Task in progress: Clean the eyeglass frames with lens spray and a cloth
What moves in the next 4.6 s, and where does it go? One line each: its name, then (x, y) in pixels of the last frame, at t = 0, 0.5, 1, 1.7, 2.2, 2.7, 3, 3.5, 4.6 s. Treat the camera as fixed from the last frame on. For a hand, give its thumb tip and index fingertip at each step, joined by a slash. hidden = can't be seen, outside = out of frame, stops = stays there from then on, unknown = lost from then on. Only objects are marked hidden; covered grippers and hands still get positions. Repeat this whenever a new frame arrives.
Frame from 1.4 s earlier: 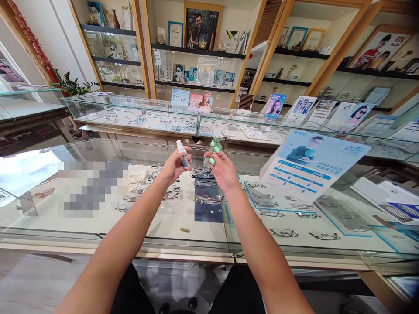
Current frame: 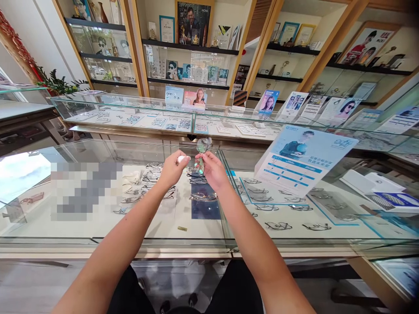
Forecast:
small white spray bottle: (181, 160) (129, 147) (116, 158) stops
cream cleaning cloth: (130, 178) (130, 178) (130, 178) (132, 181) (133, 183) (137, 155) (183, 166) hidden (189, 165)
left hand: (190, 156)/(185, 163) (135, 146)/(133, 146) (124, 162)/(120, 157) (121, 149)/(114, 142) (148, 173)/(143, 168) (138, 138)/(137, 136) (182, 147)/(181, 151) unknown

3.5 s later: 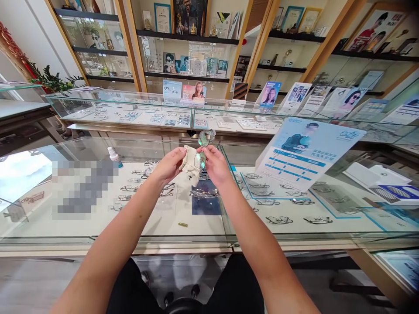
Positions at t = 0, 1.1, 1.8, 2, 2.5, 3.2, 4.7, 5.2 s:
thin dark-rimmed eyeglasses: (204, 147) (195, 152) (194, 153) (198, 150) stops
cream cleaning cloth: hidden (185, 162) (185, 163) (188, 169) (196, 167) (198, 168) (194, 171) (191, 169)
right hand: (203, 148)/(204, 151) (195, 155)/(197, 159) (195, 154)/(196, 159) (198, 152)/(199, 155) (201, 151)/(201, 154) (202, 150)/(202, 153) (203, 150)/(203, 152) (200, 151)/(199, 151)

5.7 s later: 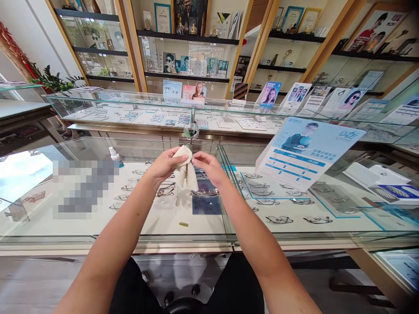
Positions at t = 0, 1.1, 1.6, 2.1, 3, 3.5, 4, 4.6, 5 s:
thin dark-rimmed eyeglasses: (191, 143) (197, 149) (201, 150) stops
cream cleaning cloth: (185, 169) (186, 171) (191, 172) (195, 170) (194, 164) (190, 162) (198, 166) (193, 163) (193, 166)
left hand: (191, 157)/(188, 155) (195, 166)/(192, 162) (198, 168)/(197, 166) (202, 171)/(202, 169) (204, 158)/(201, 160) (195, 151)/(193, 165) (204, 161)/(202, 164) (198, 153)/(200, 161) (188, 146)/(194, 156)
right hand: (191, 160)/(192, 161) (199, 152)/(197, 153) (201, 154)/(199, 155) (201, 154)/(199, 157) (199, 153)/(197, 157) (197, 152)/(190, 152) (201, 150)/(200, 154) (198, 152)/(199, 158) (201, 150)/(202, 155)

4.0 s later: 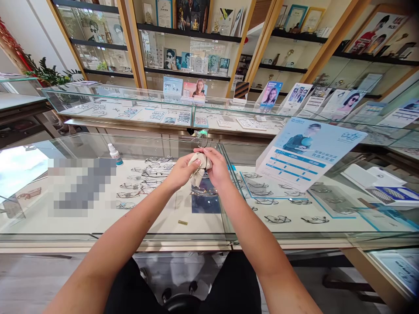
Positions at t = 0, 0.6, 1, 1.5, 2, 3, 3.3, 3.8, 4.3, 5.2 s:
thin dark-rimmed eyeglasses: (202, 148) (201, 148) (201, 151) (195, 159) (194, 160) (190, 159) (189, 160) (189, 161) (191, 160) (192, 163)
cream cleaning cloth: (199, 165) (194, 162) (194, 165) (189, 158) (189, 158) (187, 156) (186, 157) (185, 159) (189, 162) (186, 159)
left hand: (206, 160)/(203, 162) (200, 152)/(201, 159) (190, 144)/(195, 155) (183, 139)/(191, 149) (195, 153)/(194, 150) (197, 153)/(194, 153) (195, 150)/(192, 154) (192, 146)/(189, 155) (188, 145)/(189, 154) (197, 150)/(189, 156)
right hand: (203, 149)/(202, 152) (200, 151)/(200, 157) (203, 149)/(204, 154) (195, 155)/(196, 160) (194, 155)/(196, 161) (190, 161)/(191, 165) (189, 162)/(189, 166) (186, 164)/(188, 168) (193, 159)/(194, 165) (190, 161)/(192, 167)

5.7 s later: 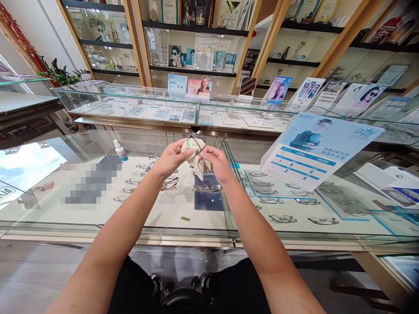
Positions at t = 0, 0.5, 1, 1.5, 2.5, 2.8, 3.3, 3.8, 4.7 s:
thin dark-rimmed eyeglasses: (198, 154) (193, 157) (210, 141) (200, 146) (200, 155) (203, 143) (183, 67) (198, 84) (199, 85)
cream cleaning cloth: (195, 154) (189, 157) (190, 157) (178, 153) (182, 157) (173, 147) (129, 95) (154, 104) (155, 100)
left hand: (196, 150)/(196, 147) (188, 136)/(188, 148) (179, 131)/(178, 139) (197, 146)/(188, 142) (205, 162)/(195, 139) (200, 146)/(178, 122) (177, 78)/(130, 44) (185, 93)/(163, 70) (184, 88)/(165, 70)
right hand: (199, 152)/(201, 160) (193, 155)/(195, 163) (211, 142)/(209, 147) (206, 146)/(206, 154) (207, 151)/(208, 157) (213, 155)/(232, 131) (207, 90)/(237, 40) (218, 98)/(234, 75) (220, 102)/(227, 79)

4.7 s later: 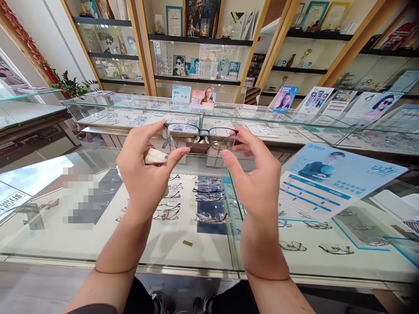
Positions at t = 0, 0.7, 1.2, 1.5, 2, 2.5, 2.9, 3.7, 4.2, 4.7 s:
thin dark-rimmed eyeglasses: (202, 136) (204, 139) (203, 137) (201, 136) (205, 142) (207, 144) (206, 144) (213, 159) (210, 163) (215, 151)
cream cleaning cloth: (156, 157) (156, 158) (156, 157) (157, 161) (158, 166) (164, 165) (164, 163) (165, 164) (172, 164) (193, 173)
left hand: (187, 146)/(167, 122) (187, 147)/(168, 123) (190, 150)/(165, 122) (190, 151)/(156, 117) (193, 157)/(160, 123) (200, 157)/(172, 124) (199, 155)/(170, 122) (200, 167)/(184, 130) (205, 170)/(194, 132) (218, 163)/(214, 165)
right hand: (224, 152)/(232, 127) (230, 153)/(239, 126) (228, 156)/(242, 126) (232, 157)/(241, 126) (258, 149)/(251, 140) (261, 149)/(260, 145) (258, 147)/(259, 144) (232, 154)/(228, 153) (215, 164)/(215, 167) (221, 155)/(217, 159)

